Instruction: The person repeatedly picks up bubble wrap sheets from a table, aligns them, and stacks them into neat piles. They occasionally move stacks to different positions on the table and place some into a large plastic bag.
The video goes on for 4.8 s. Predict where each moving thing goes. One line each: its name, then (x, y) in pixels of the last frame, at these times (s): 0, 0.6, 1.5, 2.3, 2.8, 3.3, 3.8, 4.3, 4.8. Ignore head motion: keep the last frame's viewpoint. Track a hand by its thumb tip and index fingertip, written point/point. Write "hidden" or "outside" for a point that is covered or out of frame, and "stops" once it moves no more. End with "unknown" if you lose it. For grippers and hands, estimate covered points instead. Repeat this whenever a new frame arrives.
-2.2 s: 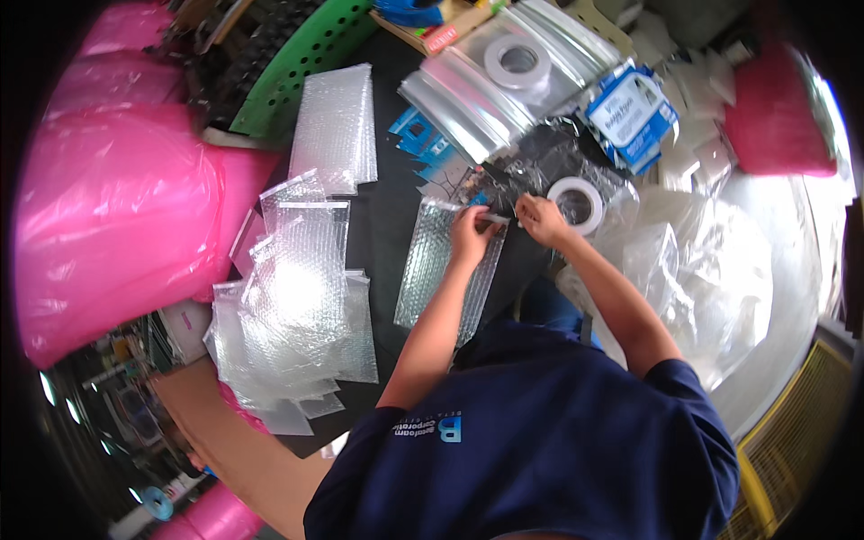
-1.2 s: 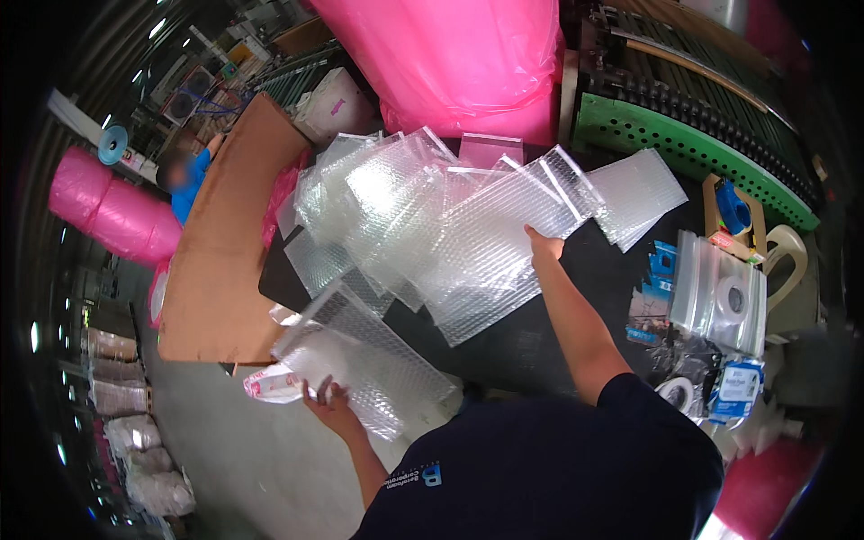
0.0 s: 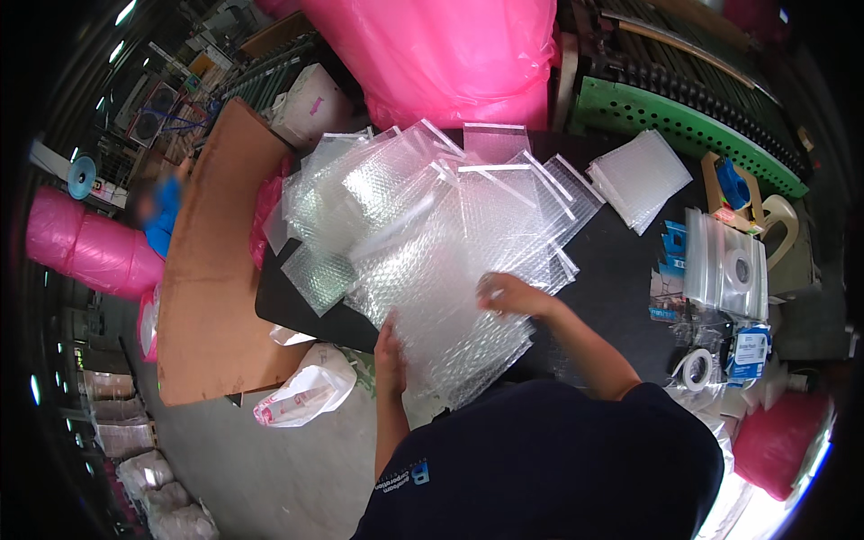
stack of bubble wrap pouches: (439, 304) (443, 314) (413, 326) (397, 308) (415, 296) (616, 256) (639, 343) (630, 311) (637, 301)
bunch of bubble wrap pouches: hidden hidden hidden hidden hidden hidden hidden (519, 285) (404, 339)
left hand: (395, 333)/(394, 312) (417, 344)/(380, 321) (429, 367)/(409, 351) (413, 360)/(425, 343) (438, 340)/(385, 306) (556, 317)/(534, 234) (592, 351)/(598, 317) (529, 303)/(489, 279) (387, 364)/(369, 351)
right hand: (481, 310)/(477, 295) (494, 278)/(495, 261) (480, 242)/(517, 234) (559, 175)/(550, 171) (572, 180)/(588, 188) (617, 305)/(640, 257) (624, 361)/(643, 332) (648, 332)/(667, 318) (535, 220)/(560, 229)

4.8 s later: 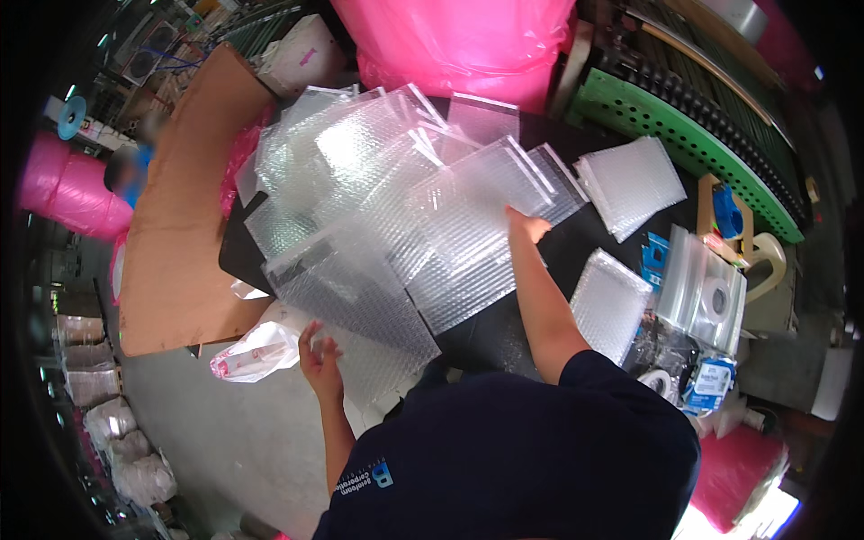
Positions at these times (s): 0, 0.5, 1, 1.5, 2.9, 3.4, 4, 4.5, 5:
bunch of bubble wrap pouches: (354, 310) (398, 282) (381, 304) (371, 299) (500, 297) (594, 314) (591, 321) hidden hidden
left hand: (333, 335)/(317, 319) (359, 313)/(362, 286) (358, 325)/(343, 305) (355, 332)/(328, 309) (472, 327)/(473, 297) (556, 269)/(570, 241) (460, 313)/(455, 291) (435, 327)/(423, 310) (452, 279)/(437, 240)
right hand: (513, 204)/(538, 218) (439, 245)/(442, 232) (504, 211)/(500, 201) (444, 208)/(455, 209) (510, 340)/(538, 305) (635, 323)/(640, 297) (632, 251)/(652, 250) (611, 213)/(620, 224) (579, 220)/(590, 215)

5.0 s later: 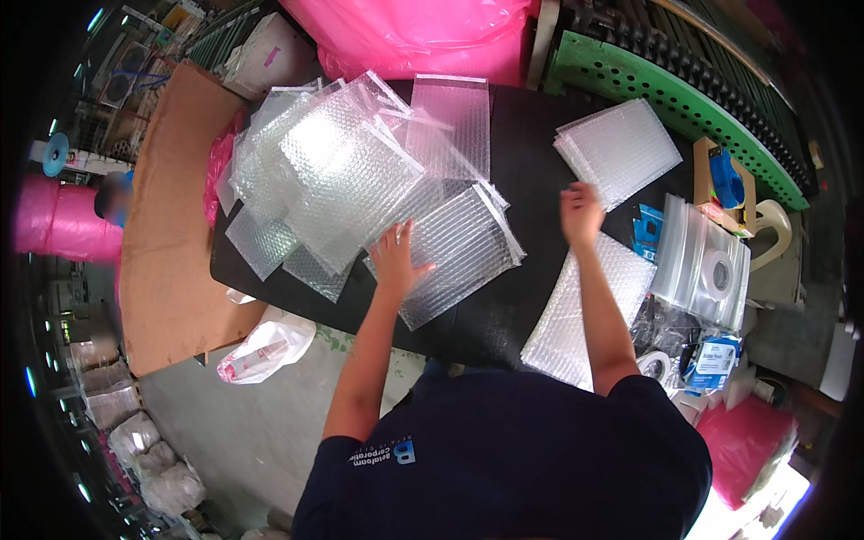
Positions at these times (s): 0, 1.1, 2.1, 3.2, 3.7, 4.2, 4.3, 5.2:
stack of bubble wrap pouches: (618, 151) (618, 151) (621, 156) (605, 164) (584, 153) (482, 262) stops
few bubble wrap pouches: (448, 254) (512, 254) (626, 151) hidden hidden hidden hidden hidden
left hand: (432, 268)/(411, 229) (420, 267)/(411, 264) (363, 297)/(348, 280) (384, 305)/(369, 288) (439, 272)/(407, 236) (445, 321)/(415, 274) (447, 318)/(422, 281) (450, 304)/(431, 277)
right hand: (563, 196)/(574, 190) (550, 211)/(514, 234) (626, 161)/(633, 173) (604, 189)/(627, 134) (617, 183)/(604, 136) (516, 268)/(471, 230) (507, 266)/(461, 230) (493, 309)/(482, 282)

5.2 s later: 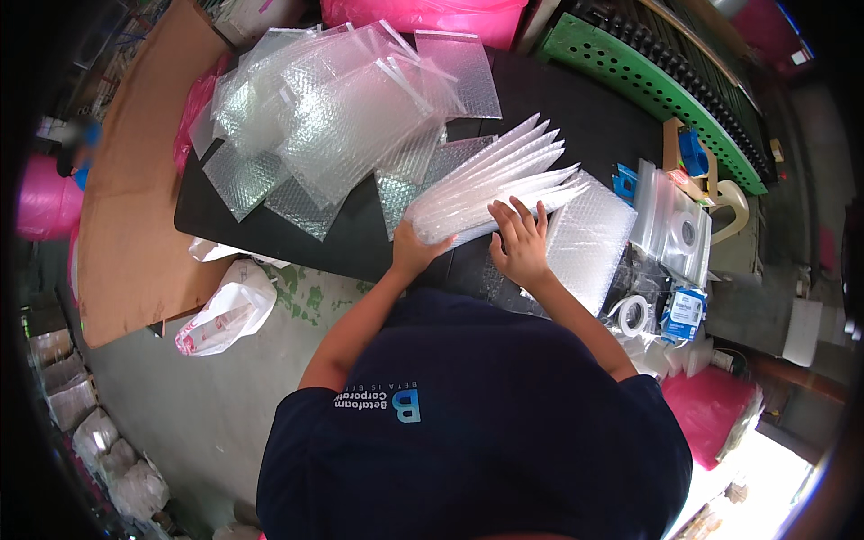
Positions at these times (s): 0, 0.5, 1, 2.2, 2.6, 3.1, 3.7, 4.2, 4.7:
stack of bubble wrap pouches: (489, 186) (491, 189) (489, 199) (612, 134) (600, 127) stops
bunch of bubble wrap pouches: hidden hidden hidden (363, 122) (367, 137) (344, 147) (366, 187) (327, 189) (323, 203)
left hand: (452, 237)/(433, 210) (454, 239)/(437, 209) (456, 242)/(436, 203) (377, 171)/(365, 148) (349, 138)/(329, 95) (316, 160)/(314, 133) (347, 192)/(343, 167) (316, 214)/(304, 188) (312, 216)/(306, 190)
right hand: (499, 238)/(492, 209) (500, 236)/(491, 216) (496, 235)/(484, 184) (618, 137)/(611, 147) (503, 176)/(538, 150) (537, 174)/(543, 168) (390, 114)/(404, 93) (417, 139)/(420, 136) (440, 150)/(436, 120)

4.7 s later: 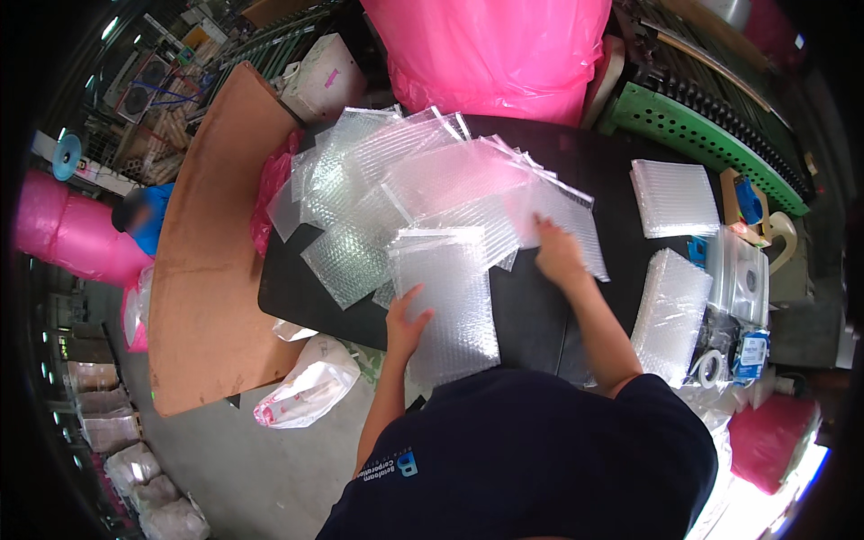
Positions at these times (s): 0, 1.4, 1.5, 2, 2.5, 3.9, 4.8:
bunch of bubble wrap pouches: (444, 304) (532, 298) (524, 302) (471, 289) (580, 309) stops
bunch of bubble wrap pouches: hidden hidden hidden hidden (460, 249) (440, 228) (363, 314)
left hand: (428, 313)/(421, 289) (507, 320)/(501, 287) (499, 314)/(496, 291) (469, 311)/(475, 283) (473, 317)/(468, 299) (358, 296)/(371, 258) (375, 356)/(346, 344)
right hand: (549, 246)/(541, 215) (544, 319)/(564, 271) (544, 319)/(559, 278) (485, 325)/(501, 268) (600, 310)/(618, 298) (486, 289)/(487, 256) (515, 216)/(527, 217)

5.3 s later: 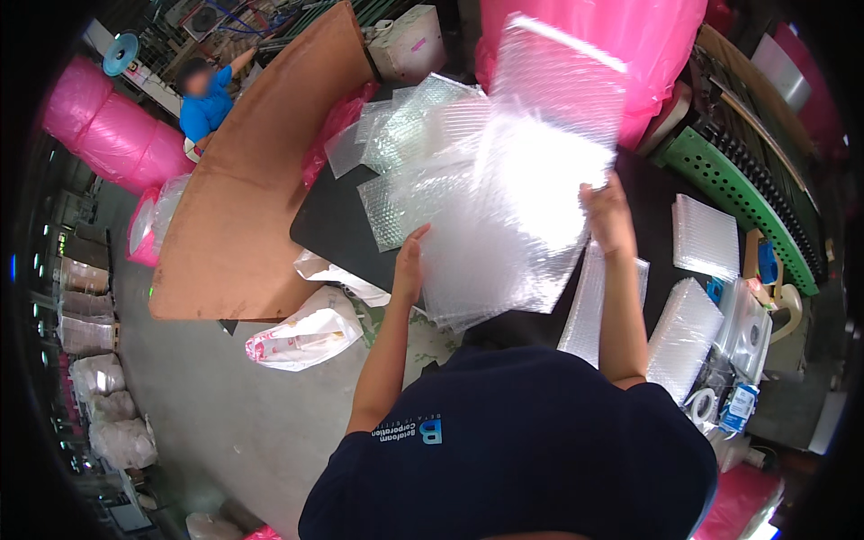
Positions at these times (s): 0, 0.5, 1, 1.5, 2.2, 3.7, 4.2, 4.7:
bunch of bubble wrap pouches: (493, 229) (539, 221) (533, 271) (623, 290) (612, 312) stops
bunch of bubble wrap pouches: hidden hidden hidden hidden hidden (448, 204) (401, 227) (409, 243)
left hand: (432, 246)/(424, 225) (497, 272)/(472, 218) (500, 285)/(502, 263) (586, 258)/(587, 242) (554, 316)/(546, 305) (377, 226)/(389, 216) (377, 250)/(361, 222) (382, 267)/(374, 249)
right hand: (586, 191)/(588, 166) (554, 262)/(578, 215) (561, 288)/(564, 255) (660, 293)/(671, 281) (593, 261)/(603, 255) (491, 222)/(494, 213) (566, 231)/(566, 231) (496, 208)/(526, 215)

